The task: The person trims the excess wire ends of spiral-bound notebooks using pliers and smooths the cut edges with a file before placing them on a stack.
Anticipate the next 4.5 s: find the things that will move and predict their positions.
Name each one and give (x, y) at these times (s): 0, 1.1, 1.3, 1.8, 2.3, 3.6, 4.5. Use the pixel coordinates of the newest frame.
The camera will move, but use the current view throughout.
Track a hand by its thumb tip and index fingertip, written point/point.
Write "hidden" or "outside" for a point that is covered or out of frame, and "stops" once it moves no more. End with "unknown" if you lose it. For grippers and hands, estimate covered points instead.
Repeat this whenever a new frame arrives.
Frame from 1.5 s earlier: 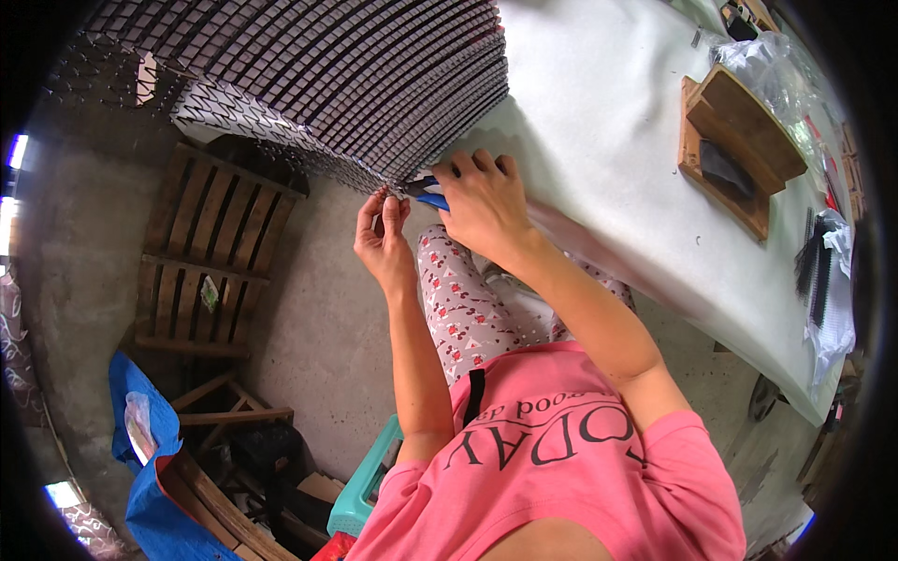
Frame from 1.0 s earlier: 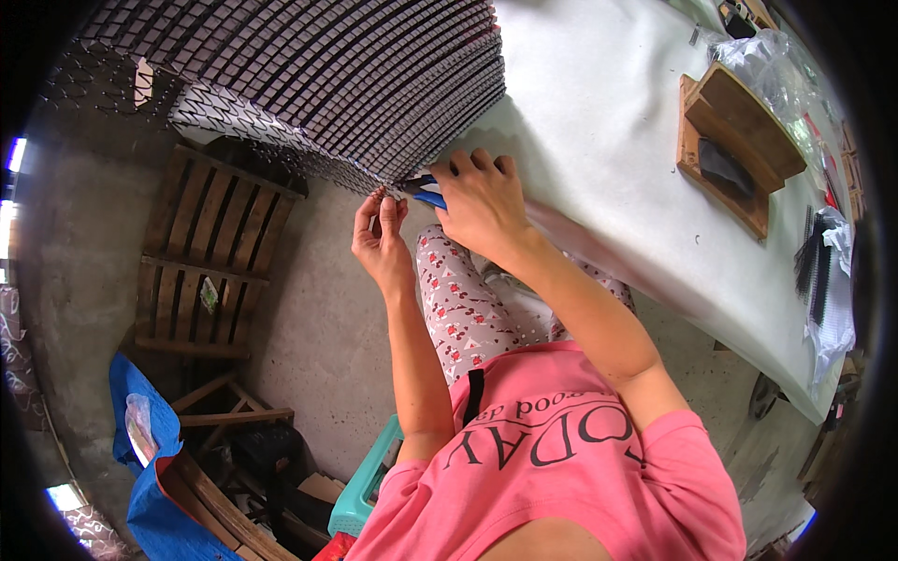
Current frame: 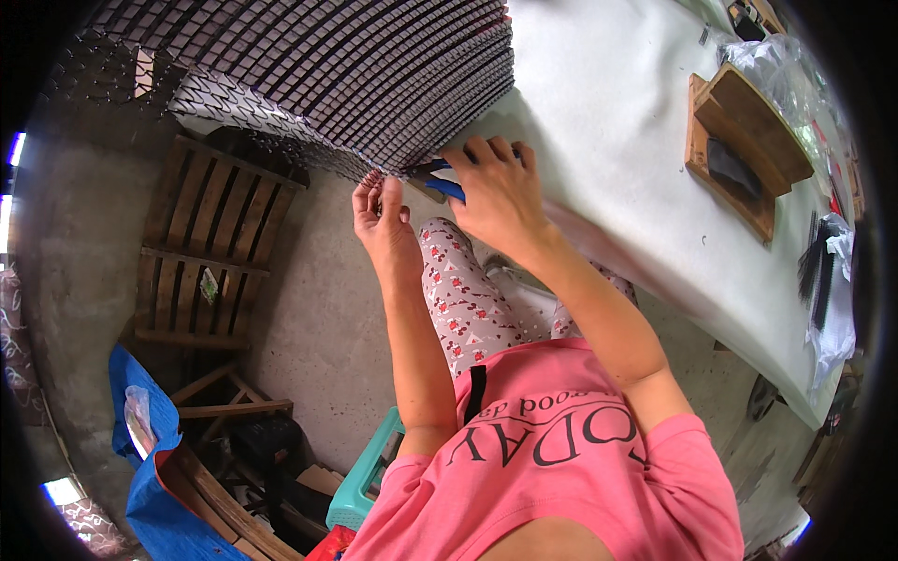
blue-handled cutting pliers: (438, 178) (434, 175) (429, 177) (440, 173) (425, 177) (430, 166) (424, 162)
bunch of black wire clippings: (376, 202) (376, 207) (377, 207) (393, 202) (368, 201) (377, 198) (355, 201)
left hand: (378, 181)/(379, 176) (382, 183)/(381, 173) (382, 184)/(383, 174) (362, 199)/(372, 178) (369, 175)/(381, 174) (342, 192)/(357, 164) (362, 171)/(363, 159)
right hand: (464, 187)/(452, 153) (453, 184)/(450, 160) (451, 186)/(443, 160) (458, 184)/(452, 155) (443, 184)/(439, 160) (453, 181)/(442, 143) (439, 177)/(439, 144)

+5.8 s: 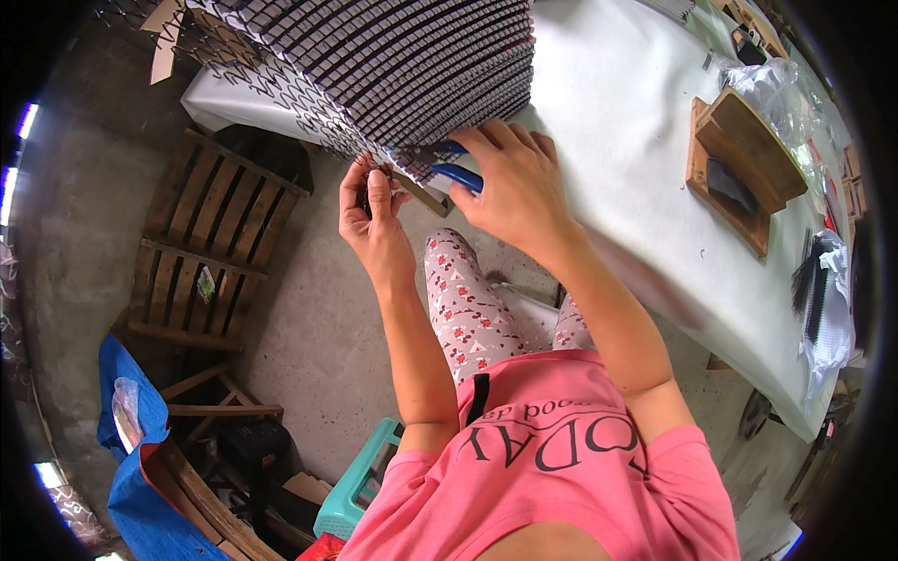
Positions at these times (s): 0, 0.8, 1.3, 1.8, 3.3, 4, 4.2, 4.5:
blue-handled cutting pliers: (448, 164) (439, 161) (431, 160) (436, 150) (430, 135) (428, 129) (416, 131) (417, 137)
bunch of black wire clippings: (363, 199) (359, 193) (357, 188) (352, 188) (342, 184) (331, 184) (330, 182) (337, 184)
left hand: (377, 171)/(371, 155) (366, 171)/(362, 153) (367, 161)/(367, 147) (364, 161)/(354, 141) (356, 152)/(350, 137) (349, 146)/(323, 128) (352, 140)/(331, 125) (353, 144)/(336, 135)
right hand: (461, 179)/(459, 143) (453, 172)/(451, 140) (450, 168)/(447, 144) (451, 167)/(447, 128) (442, 152)/(440, 117) (438, 147)/(439, 110) (432, 149)/(431, 112) (434, 151)/(430, 123)

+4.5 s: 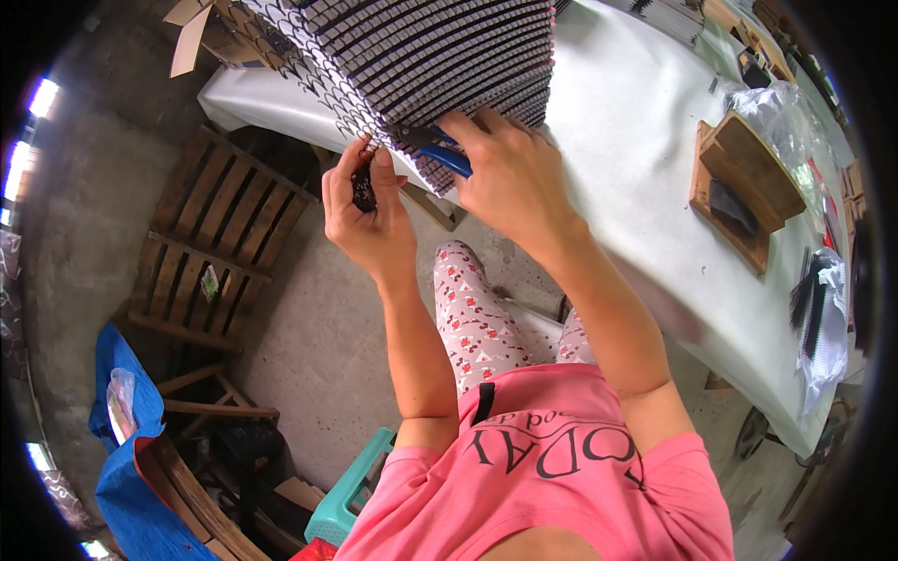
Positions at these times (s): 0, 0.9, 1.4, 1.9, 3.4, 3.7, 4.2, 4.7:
blue-handled cutting pliers: (441, 149) (440, 134) (444, 142) (827, 187) (519, 156) (479, 141) (455, 128) (445, 130)
bunch of black wire clippings: (363, 188) (347, 182) (566, 178) (730, 207) hidden hidden hidden hidden
left hand: (381, 150)/(365, 140) (352, 142)/(359, 135) (348, 145)/(346, 139) (741, 175)/(740, 182) (394, 120)/(367, 105) (366, 110)/(367, 103) (362, 114)/(364, 107) (358, 116)/(363, 109)
right hand: (456, 162)/(455, 136) (457, 157)/(460, 120) (484, 150)/(476, 128) (810, 166)/(824, 183) (523, 181)/(517, 122) (482, 161)/(482, 109) (469, 152)/(469, 100) (451, 153)/(455, 109)

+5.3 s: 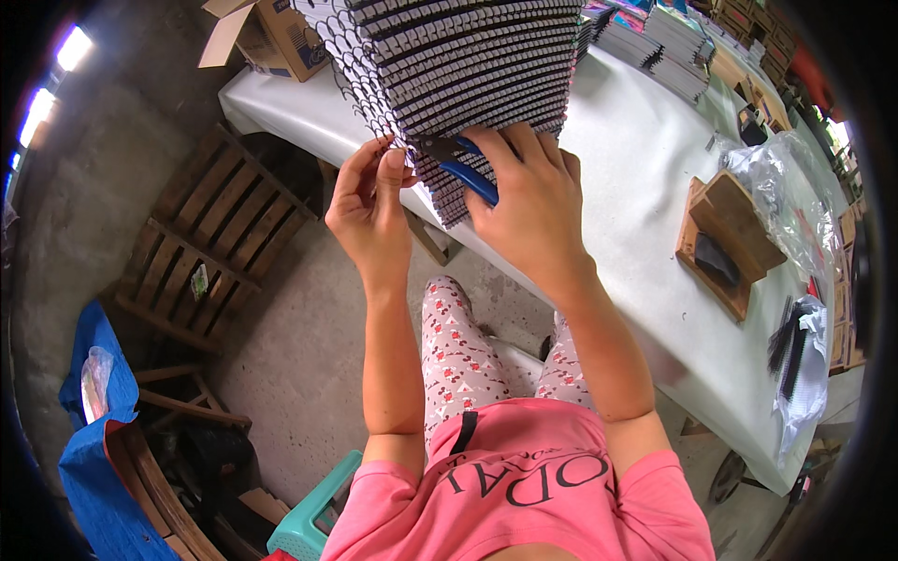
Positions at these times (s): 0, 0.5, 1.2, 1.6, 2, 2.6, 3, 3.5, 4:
blue-handled cutting pliers: (462, 163) (471, 161) (466, 155) (460, 146) (459, 147) (455, 133) (463, 139) (455, 126) (463, 115)
bunch of black wire clippings: hidden (351, 175) hidden hidden hidden (369, 146) (357, 146) (361, 148) (367, 144)
left hand: (395, 150)/(390, 140) (334, 173)/(350, 153) (383, 122)/(379, 132) (383, 126)/(381, 124) (376, 129)/(385, 131) (324, 111)/(366, 104) (370, 101)/(382, 96) (371, 106)/(386, 100) (333, 118)/(356, 96)
right hand: (472, 183)/(477, 140) (475, 183)/(480, 142) (480, 181)/(474, 144) (461, 164)/(469, 127) (467, 173)/(469, 136) (463, 157)/(473, 108) (478, 168)/(481, 125) (461, 150)/(471, 111) (470, 138)/(477, 91)

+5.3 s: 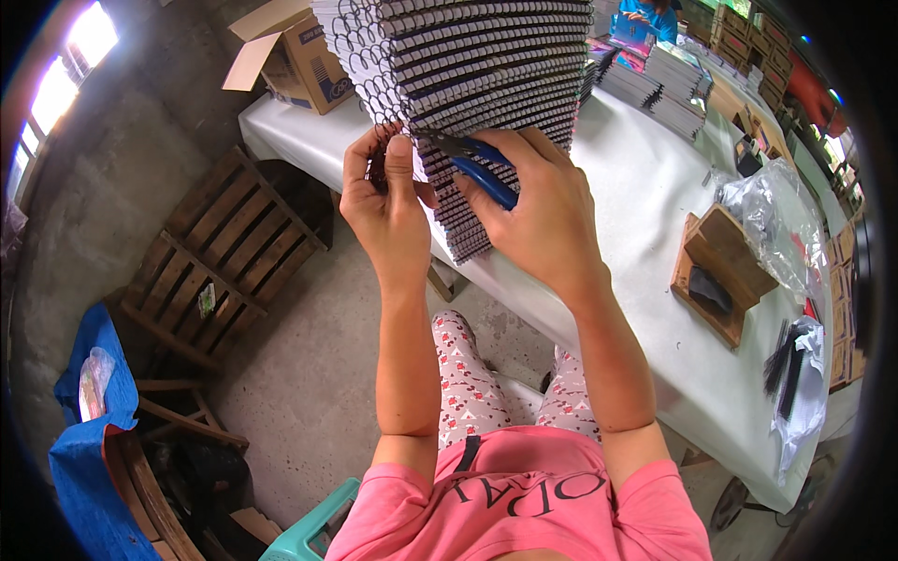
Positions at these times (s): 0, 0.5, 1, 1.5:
blue-handled cutting pliers: (478, 163) (472, 160) (613, 224) (689, 360)
bunch of black wire clippings: (377, 168) (380, 165) (509, 243) (765, 250)
left hand: (399, 137)/(402, 131) (401, 136)/(397, 133) (493, 222)/(517, 215) (771, 227)/(774, 230)
right hand: (468, 182)/(484, 143) (477, 173)/(485, 138) (585, 245)/(600, 207) (674, 355)/(691, 341)

